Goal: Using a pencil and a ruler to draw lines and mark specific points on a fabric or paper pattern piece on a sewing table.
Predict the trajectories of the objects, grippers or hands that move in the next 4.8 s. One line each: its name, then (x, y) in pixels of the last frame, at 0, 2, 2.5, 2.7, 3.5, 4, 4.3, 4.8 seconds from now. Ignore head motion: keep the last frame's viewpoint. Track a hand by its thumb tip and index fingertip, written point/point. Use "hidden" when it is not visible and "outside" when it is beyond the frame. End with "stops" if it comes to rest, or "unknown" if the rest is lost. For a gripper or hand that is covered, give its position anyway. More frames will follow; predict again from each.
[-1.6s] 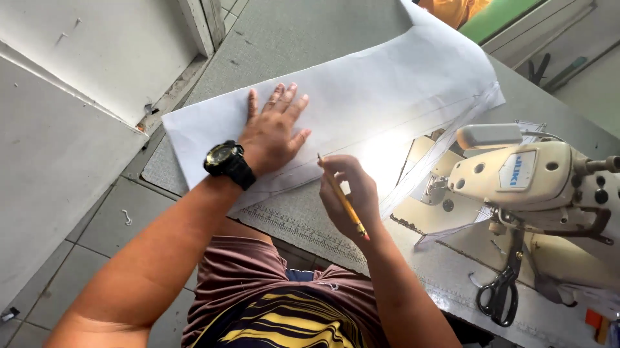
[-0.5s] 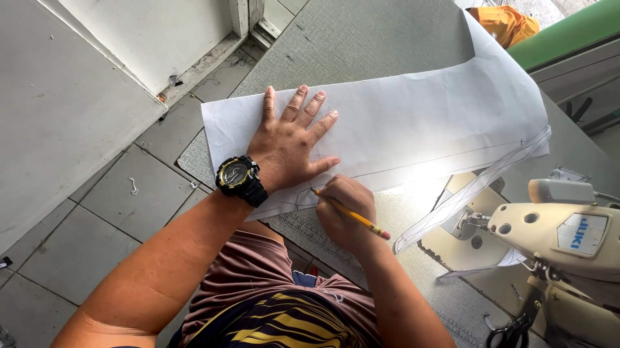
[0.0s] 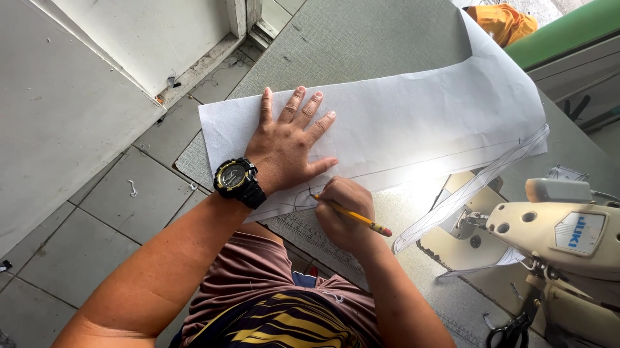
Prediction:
yellow pencil: (352, 215) hidden (358, 332) (374, 285) (358, 283) (348, 281) stops
paper collar template with crossed lines: (512, 254) outside (385, 220) (398, 185) (388, 172) (382, 174) stops
left hand: (337, 161)/(332, 116) outside (405, 217)/(418, 213) (381, 177)/(382, 143) (373, 239)/(388, 190) (392, 133)/(391, 123) (336, 22)/(338, 32) (400, 143)/(375, 135)
right hand: (323, 199)/(321, 205) outside (344, 321)/(339, 312) (365, 280)/(379, 258) (367, 284)/(379, 257) (365, 293)/(367, 255) stops

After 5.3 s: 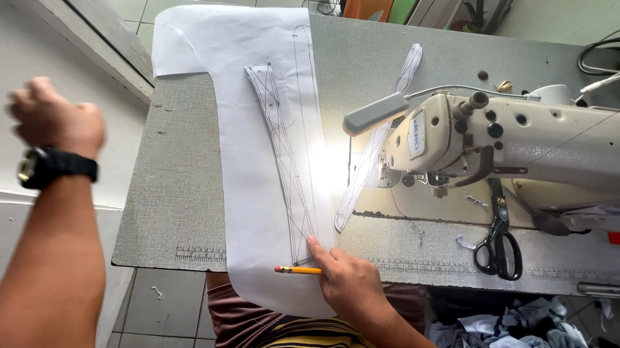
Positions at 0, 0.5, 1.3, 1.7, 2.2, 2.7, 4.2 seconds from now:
yellow pencil: (302, 271) (304, 271) (321, 268) stops
paper collar template with crossed lines: (287, 166) (287, 166) (294, 160) (299, 154) (301, 149) stops
left hand: (77, 110)/(49, 90) (284, 122)/(285, 124) (311, 218)/(298, 158) (312, 221)/(302, 152) (308, 219)/(307, 143) (308, 220)/(303, 149) (311, 201)/(304, 175)
right hand: (323, 269)/(311, 238) (324, 268)/(311, 238) (333, 269)/(330, 237) (332, 269)/(329, 238) (336, 269)/(328, 241) stops

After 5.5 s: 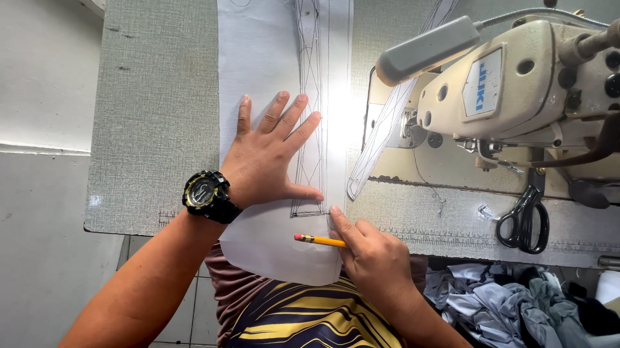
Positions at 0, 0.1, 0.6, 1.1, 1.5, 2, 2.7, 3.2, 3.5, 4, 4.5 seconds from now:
yellow pencil: (325, 241) (325, 241) (325, 240) (325, 241) (325, 240) (329, 240) (357, 131) (345, 115) (341, 132) (380, 310) (341, 233)
right hand: (335, 237)/(333, 209) (335, 236)/(332, 209) (335, 235)/(333, 208) (337, 236)/(333, 209) (336, 235)/(333, 208) (345, 239)/(336, 208) (340, 124)/(339, 108) (331, 112)/(333, 106) (327, 127)/(328, 117) (353, 296)/(348, 281) (324, 233)/(322, 228)

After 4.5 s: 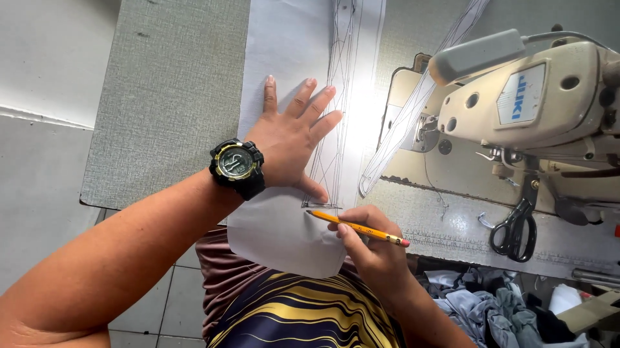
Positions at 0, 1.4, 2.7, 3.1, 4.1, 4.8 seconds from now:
yellow pencil: (357, 228) (311, 251) (375, 227) (347, 216) (357, 101) (318, 186)
large white fabric piece: (309, 73) (309, 73) (302, 80) (304, 90) (287, 79) (287, 79)
paper collar template with crossed lines: (337, 87) (337, 87) (331, 99) (333, 113) (329, 107) (329, 107)
left hand: (325, 205)/(338, 112) (346, 128)/(341, 120) (324, 225)/(333, 134) (329, 194)/(332, 135) (326, 141)/(331, 66) (381, 108)/(363, 51)
right hand: (341, 227)/(339, 222) (304, 231)/(305, 211) (359, 228)/(359, 208) (341, 225)/(335, 205) (350, 100)/(349, 82) (314, 183)/(313, 172)

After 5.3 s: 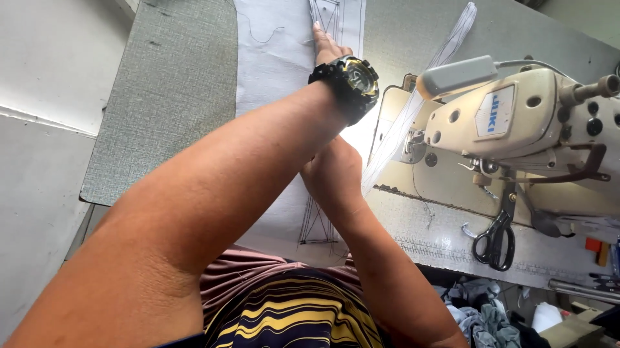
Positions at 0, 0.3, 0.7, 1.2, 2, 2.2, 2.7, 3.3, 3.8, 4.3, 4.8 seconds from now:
yellow pencil: (341, 216) (365, 241) (366, 174) (343, 171) (346, 168) (346, 166) (358, 165) (336, 153) (333, 151) (344, 151) (349, 145)
large white fabric piece: (294, 82) (294, 82) (289, 104) (283, 105) (278, 96) stops
paper collar template with crossed lines: (327, 116) (327, 116) (323, 151) (321, 180) (325, 149) (325, 148) (324, 150) (324, 146) (316, 129) (320, 136) (316, 148)
left hand: (364, 105)/(351, 67) (330, 156)/(341, 67) (322, 185)/(319, 111) (327, 181)/(315, 121) (324, 147)/(318, 80) (323, 150)/(319, 81) (321, 151)/(320, 85) (319, 127)/(320, 80) (320, 122)/(320, 62) (316, 129)/(316, 68) (319, 143)/(319, 68)
right hand: (317, 154)/(324, 159) (364, 250)/(353, 228) (356, 196)/(354, 171) (330, 198)/(329, 172) (327, 201)/(336, 175) (325, 202)/(337, 174) (341, 192)/(349, 168) (322, 182)/(326, 163) (317, 182)/(325, 159) (319, 185)/(335, 158) (338, 169)/(338, 159)

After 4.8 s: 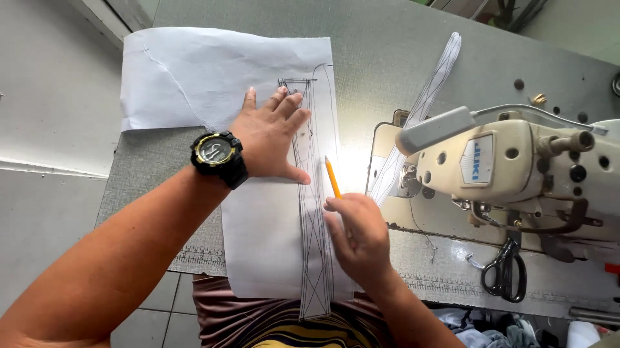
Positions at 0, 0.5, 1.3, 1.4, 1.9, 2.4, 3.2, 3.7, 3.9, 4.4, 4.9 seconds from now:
yellow pencil: (336, 191) (332, 111) (345, 282) (369, 308) (323, 240) (293, 195) (353, 133) (322, 53) (320, 56) (320, 52) (332, 49)
left hand: (311, 184)/(307, 113) (310, 188)/(302, 108) (309, 184)/(302, 102) (311, 185)/(305, 100) (331, 129)/(316, 115) (320, 111)/(301, 90) (310, 188)/(304, 110) (309, 182)/(302, 103) stops
right hand: (327, 215)/(327, 205) (333, 115)/(330, 99) (353, 297)/(370, 308) (377, 329)/(359, 308) (285, 210)/(290, 209) (288, 191)/(293, 187) (344, 125)/(351, 124) (312, 50)/(308, 55) (311, 53)/(308, 58) (310, 52)/(307, 57) (321, 49)/(316, 47)

